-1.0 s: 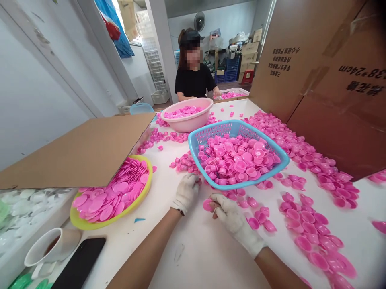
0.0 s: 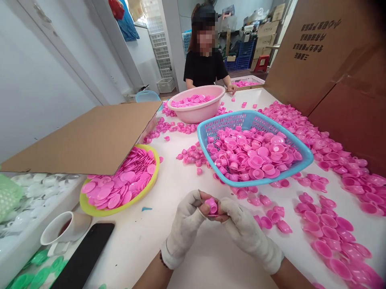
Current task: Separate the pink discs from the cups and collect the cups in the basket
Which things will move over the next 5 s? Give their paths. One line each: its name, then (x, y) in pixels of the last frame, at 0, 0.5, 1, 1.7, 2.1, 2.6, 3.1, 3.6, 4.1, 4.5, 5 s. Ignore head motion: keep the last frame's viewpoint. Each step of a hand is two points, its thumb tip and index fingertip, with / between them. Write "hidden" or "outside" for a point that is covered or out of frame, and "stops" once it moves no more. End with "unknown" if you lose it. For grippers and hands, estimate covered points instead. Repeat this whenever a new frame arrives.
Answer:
pink plastic disc: (214, 214) (215, 215) (211, 224) (212, 220) (212, 224) (270, 182) hidden hidden hidden hidden hidden
small pink cup: (211, 206) (212, 207) (211, 216) (213, 214) (213, 217) hidden hidden hidden hidden hidden hidden
pink plastic disc: hidden hidden hidden hidden hidden hidden (165, 171) (216, 195) (218, 198) (216, 204) (215, 208)
left hand: (208, 205)/(211, 200) (218, 219)/(215, 204) (216, 224)/(217, 213) (212, 219)/(216, 209) (216, 221)/(217, 218) (155, 167)/(157, 166) (164, 171)/(165, 168) (215, 186)/(214, 186) (213, 193)/(216, 198) (203, 168)/(202, 167) (211, 203)/(212, 196)
right hand: (223, 216)/(219, 220) (224, 214)/(225, 220) (224, 221)/(218, 212) (222, 219)/(213, 213) (223, 218)/(213, 219) (257, 181)/(269, 164) (248, 179)/(259, 156) (225, 201)/(221, 201) (219, 200)/(217, 197) (221, 203)/(220, 208) (220, 205)/(219, 208)

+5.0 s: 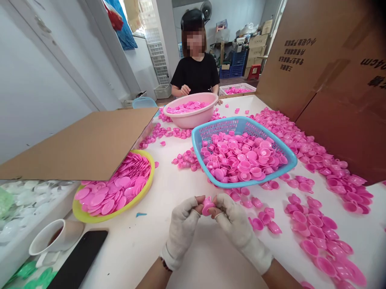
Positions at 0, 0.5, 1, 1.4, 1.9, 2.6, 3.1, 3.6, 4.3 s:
pink plastic disc: (208, 210) (210, 227) (210, 229) (206, 221) hidden hidden hidden hidden hidden
small pink cup: (208, 202) (210, 219) (209, 222) (205, 214) hidden hidden hidden hidden hidden
pink plastic disc: hidden hidden hidden hidden hidden hidden hidden (187, 202) (212, 212)
small pink cup: (234, 218) (234, 218) (234, 218) (234, 218) (234, 218) (227, 216) (218, 224) (209, 217) (214, 218)
left hand: (204, 206)/(206, 199) (210, 236)/(207, 217) (208, 233)/(206, 215) (201, 220)/(203, 209) (140, 180)/(142, 180) (140, 182)/(141, 180) (137, 183)/(140, 183) (180, 199)/(183, 201) (211, 224)/(213, 216)
right hand: (213, 207)/(212, 211) (219, 228)/(212, 219) (220, 228)/(213, 210) (209, 220)/(205, 214) (231, 197)/(224, 189) (236, 216)/(231, 222) (229, 222)/(223, 227) (217, 217)/(212, 218) (217, 219)/(213, 206)

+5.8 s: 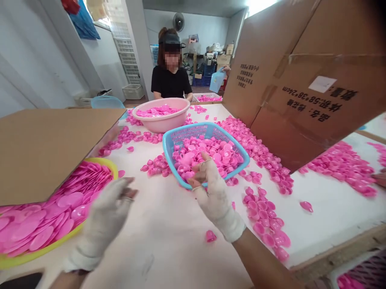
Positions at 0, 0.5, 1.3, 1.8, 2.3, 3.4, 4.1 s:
pink plastic disc: hidden hidden (176, 215) (178, 214) (180, 228) (178, 240) hidden
small pink cup: hidden hidden (181, 211) (182, 211) (182, 221) (179, 233) hidden
right hand: (194, 185)/(195, 167) (215, 203)/(214, 198) (184, 210)/(182, 217) (188, 215)/(182, 217) (182, 220)/(185, 233) (188, 233)/(180, 236) (214, 196)/(211, 192)

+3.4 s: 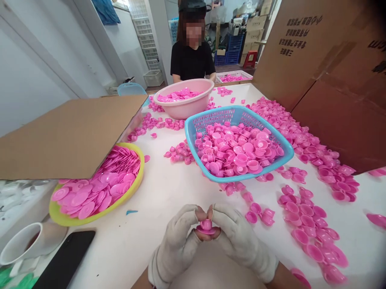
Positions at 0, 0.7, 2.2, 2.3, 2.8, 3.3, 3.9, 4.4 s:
pink plastic disc: hidden hidden (205, 217) (206, 219) (205, 222) (210, 218) (208, 226) (206, 229)
small pink cup: hidden hidden (215, 216) (212, 218) (211, 221) (215, 214) (209, 219) (207, 223)
left hand: (205, 229)/(209, 220) (131, 175)/(131, 177) (206, 216)/(204, 213) (207, 217)/(205, 213) (208, 221)/(207, 214) (214, 216)/(217, 204) (209, 227)/(209, 214) (209, 230)/(212, 220)
right hand: (216, 225)/(207, 227) (249, 192)/(246, 188) (225, 217)/(217, 220) (217, 218)/(212, 220) (218, 220)/(214, 227) (218, 212)/(206, 211) (217, 223)/(204, 214) (218, 225)/(207, 223)

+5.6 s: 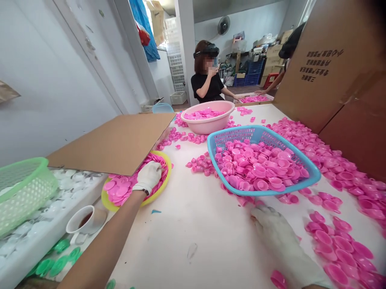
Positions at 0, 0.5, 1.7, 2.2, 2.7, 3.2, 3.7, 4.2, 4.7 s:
pink plastic disc: hidden hidden (219, 251) (225, 232) (226, 213) (230, 215) (232, 230) (230, 229) (228, 230)
small pink cup: hidden (241, 226) (235, 205) (234, 207) (230, 210) (229, 210) (232, 224) (230, 224) (228, 226)
left hand: (161, 168)/(161, 172) (145, 174)/(146, 174) (205, 199)/(205, 202) (221, 233)/(223, 233) (224, 216)/(221, 213) (224, 216)/(222, 211) (230, 232)/(234, 222) (232, 234)/(231, 223) (230, 229)/(231, 226)
right hand: (259, 218)/(253, 220) (246, 228)/(244, 231) (239, 202)/(235, 210) (237, 207)/(238, 215) (233, 210)/(232, 217) (229, 221)/(228, 220) (237, 229)/(229, 217) (236, 233)/(227, 216) (235, 231)/(229, 231)

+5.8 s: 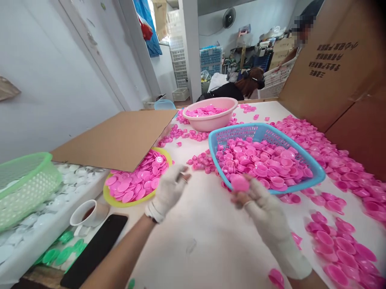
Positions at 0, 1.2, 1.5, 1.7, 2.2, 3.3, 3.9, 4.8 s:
pink plastic disc: hidden (219, 206) (220, 211) (222, 216) (222, 221) hidden hidden hidden
small pink cup: hidden (224, 205) (223, 209) (226, 213) (224, 216) hidden hidden hidden
pink plastic disc: hidden hidden hidden hidden hidden hidden (224, 203) (224, 223)
small pink cup: hidden hidden hidden hidden hidden hidden (227, 211) (231, 222)
left hand: (187, 176)/(189, 171) (221, 206)/(224, 206) (222, 211)/(220, 208) (225, 213)/(226, 211) (227, 219)/(224, 215) (156, 168)/(157, 170) (220, 204)/(222, 207) (228, 223)/(227, 211)
right hand: (239, 195)/(242, 184) (229, 213)/(220, 210) (231, 216)/(223, 219) (229, 216)/(226, 224) (227, 224)/(224, 224) (273, 208)/(263, 202) (231, 209)/(235, 218) (228, 218)/(227, 221)

